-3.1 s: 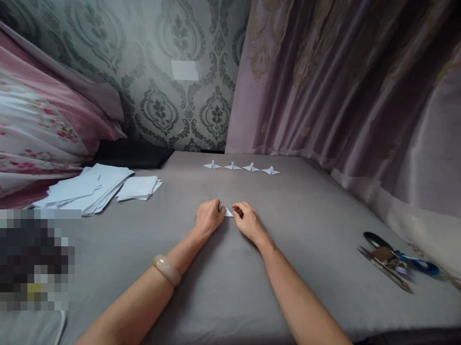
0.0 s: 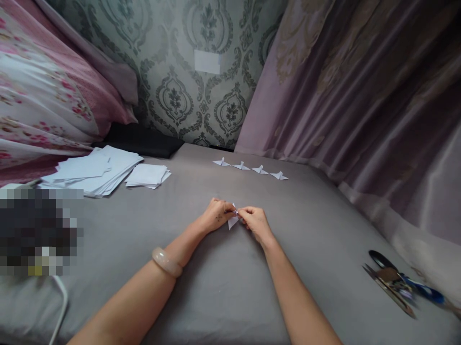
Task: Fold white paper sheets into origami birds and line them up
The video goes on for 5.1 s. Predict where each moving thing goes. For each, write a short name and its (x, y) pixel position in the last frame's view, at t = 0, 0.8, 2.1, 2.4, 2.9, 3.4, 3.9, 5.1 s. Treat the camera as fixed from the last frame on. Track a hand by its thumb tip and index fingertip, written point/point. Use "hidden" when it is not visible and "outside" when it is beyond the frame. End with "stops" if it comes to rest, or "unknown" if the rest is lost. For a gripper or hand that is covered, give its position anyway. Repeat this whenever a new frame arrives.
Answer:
left hand: (236, 212)/(236, 216) (239, 213)/(239, 217) (234, 210)/(235, 212) (236, 211)/(236, 211) (234, 211)/(229, 213) (225, 205)/(233, 204) (232, 213)/(233, 211) (236, 214)/(237, 215)
right hand: (239, 210)/(236, 216) (239, 213)/(242, 217) (239, 212)/(237, 209) (241, 210)/(237, 211) (244, 213)/(240, 212) (241, 219)/(240, 217) (249, 218)/(243, 214) (243, 216)/(240, 214)

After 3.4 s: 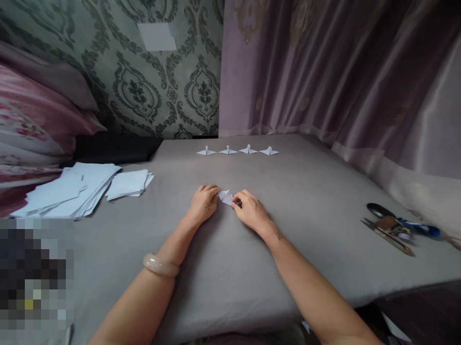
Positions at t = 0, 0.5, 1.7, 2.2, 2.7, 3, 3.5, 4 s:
left hand: (216, 195)/(224, 192) (224, 201)/(225, 199) (228, 201)/(230, 202) (228, 201)/(228, 205) (228, 200)/(228, 205) stops
right hand: (233, 205)/(232, 203) (241, 202)/(235, 199) (235, 201)/(232, 200) (236, 200)/(232, 201) (238, 202)/(232, 201) (237, 202)/(232, 201) (230, 194)/(232, 203) (230, 198)/(231, 204)

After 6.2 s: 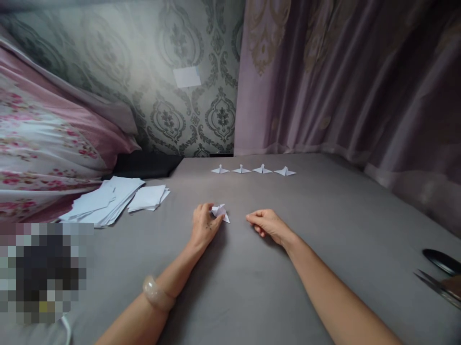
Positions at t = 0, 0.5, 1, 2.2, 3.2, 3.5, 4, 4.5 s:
white origami bird: (220, 213) (222, 213) (198, 173) (203, 170) stops
left hand: (221, 215)/(215, 207) (218, 212)/(217, 215) (196, 173)/(195, 176) (203, 170)/(200, 172) (161, 198)/(164, 199) (142, 193)/(146, 189) (140, 196)/(141, 189) (156, 206)/(151, 191)
right hand: (246, 217)/(251, 223) (246, 217)/(251, 223) (245, 217)/(250, 223) (247, 218)/(249, 223) (246, 229)/(243, 228) (245, 235)/(239, 231) stops

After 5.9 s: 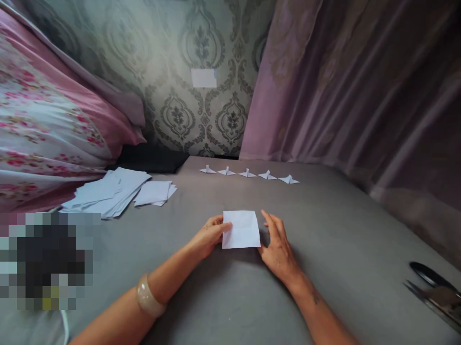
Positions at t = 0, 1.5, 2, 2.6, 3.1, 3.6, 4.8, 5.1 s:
white square paper sheet: (241, 229) (240, 227) (239, 226) (243, 228) (240, 219) (245, 228) stops
left hand: (236, 226)/(239, 221) (228, 230)/(224, 226) (229, 248)/(236, 242) (235, 235)/(235, 235) (233, 218)/(235, 224) (230, 236)/(238, 227) (238, 237)/(240, 238) (240, 232)/(236, 239)
right hand: (259, 237)/(262, 212) (255, 232)/(258, 235) (254, 242)/(236, 233) (269, 240)/(255, 238) (265, 234)/(262, 216) (255, 241)/(246, 238) (261, 238)/(247, 230) (263, 238)/(251, 234)

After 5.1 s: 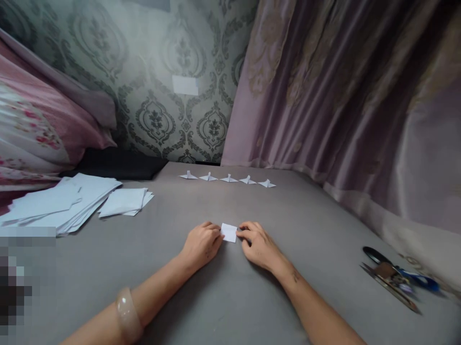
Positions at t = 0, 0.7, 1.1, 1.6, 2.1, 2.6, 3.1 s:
left hand: (223, 235)/(220, 243) (227, 233)/(226, 227) (228, 232)/(229, 223) (225, 239)/(226, 238) (225, 234)/(220, 241) (222, 233)/(218, 239) (221, 243)/(225, 247)
right hand: (246, 239)/(235, 236) (245, 230)/(239, 219) (243, 239)/(236, 231) (237, 239)/(234, 236) (236, 232)/(236, 239) (235, 231)/(239, 236) (234, 237)/(226, 238)

